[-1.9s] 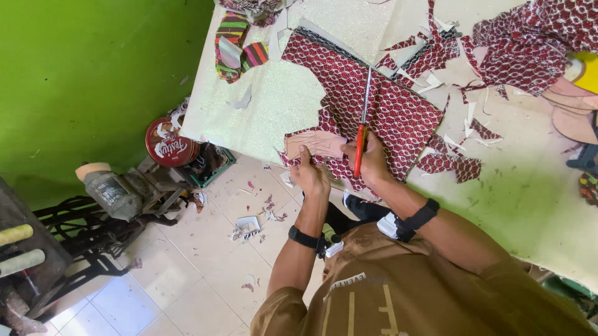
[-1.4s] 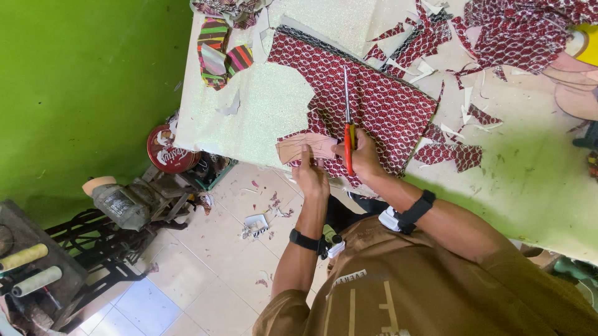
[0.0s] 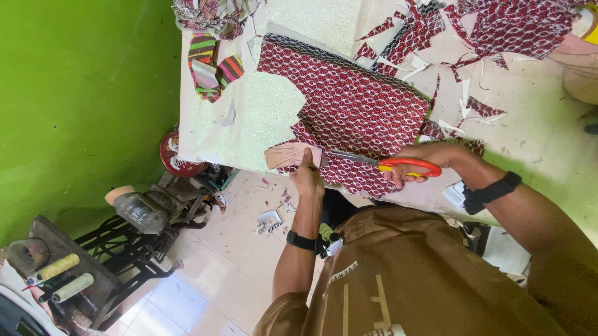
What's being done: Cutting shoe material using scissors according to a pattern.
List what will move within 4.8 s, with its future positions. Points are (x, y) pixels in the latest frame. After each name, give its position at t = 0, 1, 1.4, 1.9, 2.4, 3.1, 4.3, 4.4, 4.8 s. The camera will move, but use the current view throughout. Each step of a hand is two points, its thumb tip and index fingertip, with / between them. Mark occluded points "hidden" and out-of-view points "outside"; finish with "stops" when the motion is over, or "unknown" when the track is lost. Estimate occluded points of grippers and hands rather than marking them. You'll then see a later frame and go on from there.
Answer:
orange-handled scissors: (378, 162) (369, 159) (362, 156) (357, 152) (353, 152) (342, 155) (341, 157) stops
large red patterned fabric sheet: (350, 110) (350, 108) (350, 108) (346, 108) (342, 107) (332, 109) (331, 115) stops
right hand: (393, 175)/(389, 181) (384, 175)/(380, 180) (376, 174)/(381, 177) (372, 166)/(367, 168) (370, 165)/(365, 167) (361, 168)/(354, 170) (364, 176)/(354, 170) (360, 178)/(351, 172) (359, 179)/(351, 171)

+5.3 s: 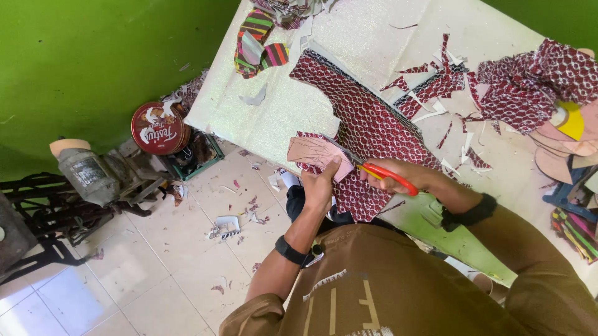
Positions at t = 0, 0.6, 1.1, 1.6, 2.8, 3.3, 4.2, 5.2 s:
orange-handled scissors: (361, 165) (360, 164) (361, 165) (390, 176) (353, 154) (377, 174) (371, 182) (361, 177)
small red patterned fabric piece: hidden hidden (308, 167) (307, 166) (301, 165) stops
left hand: (337, 160)/(332, 150) (337, 161)/(331, 150) (337, 162)/(331, 152) (334, 160)/(328, 151) (318, 154)/(319, 152) (311, 153)/(307, 146) (313, 154)/(310, 146) (319, 154)/(317, 149)
right hand: (384, 184)/(364, 180) (382, 186)/(365, 179) (373, 187)/(366, 177) (413, 202)/(389, 192) (342, 174)/(354, 164) (389, 194)/(372, 187) (385, 197)/(367, 198) (368, 184)/(362, 191)

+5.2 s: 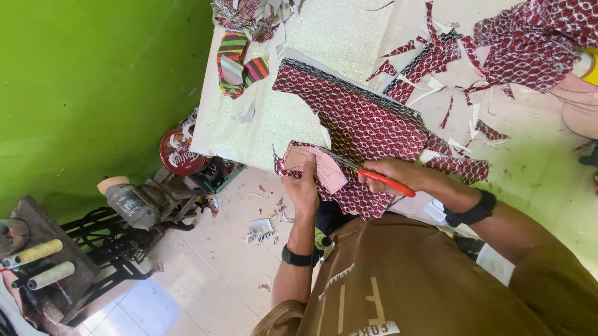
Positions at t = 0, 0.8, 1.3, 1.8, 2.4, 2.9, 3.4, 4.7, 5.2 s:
pink cardboard pattern: (317, 164) (315, 165) (315, 168) (317, 172) (317, 175) (317, 176) (322, 175) (327, 177) (330, 180)
left hand: (311, 157)/(309, 151) (310, 158)/(310, 155) (309, 160)/(309, 157) (312, 164)/(311, 161) (313, 166)/(311, 161) (314, 166)/(314, 164) (322, 167)/(321, 162) (331, 170)/(329, 165) (332, 174)/(332, 167)
right hand: (368, 176)/(364, 184) (376, 190)/(360, 185) (363, 185)/(359, 186) (363, 184)/(363, 187) (368, 202)/(363, 188) (360, 176)/(360, 188) (370, 208)/(357, 188) stops

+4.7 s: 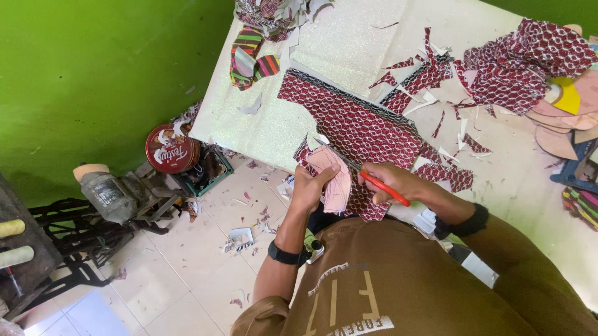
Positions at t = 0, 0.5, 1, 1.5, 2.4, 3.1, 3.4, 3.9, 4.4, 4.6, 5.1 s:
orange-handled scissors: (361, 172) (361, 172) (360, 172) (359, 173) (367, 137) (358, 136) (365, 129) (386, 120) (394, 110) (390, 114) (408, 133)
pink cardboard pattern: (333, 175) (335, 178) (335, 179) (335, 181) (339, 175) (319, 160) (321, 148) (339, 123) (336, 93) (331, 92) (350, 111)
small red patterned fabric piece: (306, 161) (308, 162) (309, 162) (309, 162) (334, 134) (335, 133) (343, 121) (377, 102) (373, 79) (369, 78) (381, 98)
left hand: (337, 168)/(336, 163) (338, 172)/(338, 165) (339, 171)/(339, 167) (339, 173)/(339, 167) (350, 166)/(347, 164) (334, 159)/(324, 154) (331, 151)/(329, 145) (322, 138)/(333, 118) (337, 111)/(343, 106) (340, 107)/(346, 103) (365, 122)/(366, 117)
right hand: (375, 203)/(364, 184) (375, 204)/(365, 181) (374, 205)/(360, 183) (374, 204)/(359, 183) (353, 157)/(362, 140) (343, 153)/(354, 144) (347, 140)/(361, 133) (365, 123)/(380, 123) (369, 100)/(385, 106) (368, 102)/(384, 108) (384, 123)/(401, 130)

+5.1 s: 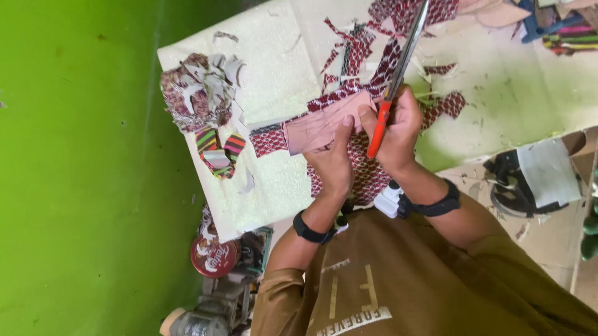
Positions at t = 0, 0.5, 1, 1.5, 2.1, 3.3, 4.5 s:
orange-handled scissors: (388, 98) (454, 74) (490, 110) (468, 117) (464, 102) (464, 105) (471, 99)
pink cardboard pattern: (329, 122) (388, 96) (380, 81) (394, 81) (398, 84) (400, 91) (403, 97)
small red patterned fabric piece: (343, 92) (402, 66) (396, 47) (407, 51) (409, 55) (409, 62) (409, 68)
left hand: (348, 120)/(345, 116) (412, 94)/(402, 89) (405, 75)/(394, 70) (417, 74)/(399, 66) (423, 77)/(401, 74) (423, 84)/(409, 81) (426, 87)/(421, 89)
right hand: (362, 106)/(380, 100) (426, 81)/(446, 75) (491, 144)/(478, 122) (472, 146)/(467, 122) (466, 127)/(455, 108) (469, 127)/(463, 120) (498, 138)/(453, 112)

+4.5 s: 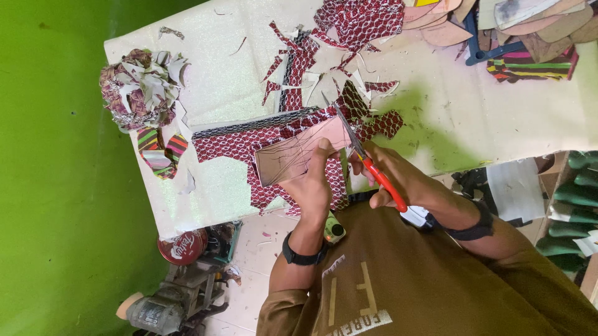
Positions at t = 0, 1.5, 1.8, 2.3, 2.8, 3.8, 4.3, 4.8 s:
orange-handled scissors: (364, 159) (350, 159) (353, 159) (353, 160) (354, 159) (355, 151) (355, 148) (361, 145)
pink cardboard pattern: (302, 150) (289, 148) (289, 148) (289, 150) (293, 152) (299, 149) (300, 149) (286, 140)
small red patterned fabric piece: (308, 121) (298, 125) (298, 125) (297, 126) (298, 128) (301, 127) (302, 125) (290, 119)
left hand: (324, 143)/(320, 142) (311, 146)/(304, 143) (312, 146)/(300, 142) (313, 145)/(297, 139) (313, 146)/(303, 141) (318, 145)/(313, 142) (320, 145)/(316, 145) (305, 140)/(300, 139)
right hand: (373, 208)/(356, 163) (364, 205)/(347, 181) (374, 211)/(354, 183) (368, 209)/(349, 176) (369, 210)/(347, 172) (375, 205)/(349, 165) (378, 192)/(354, 166) (395, 186)/(357, 163)

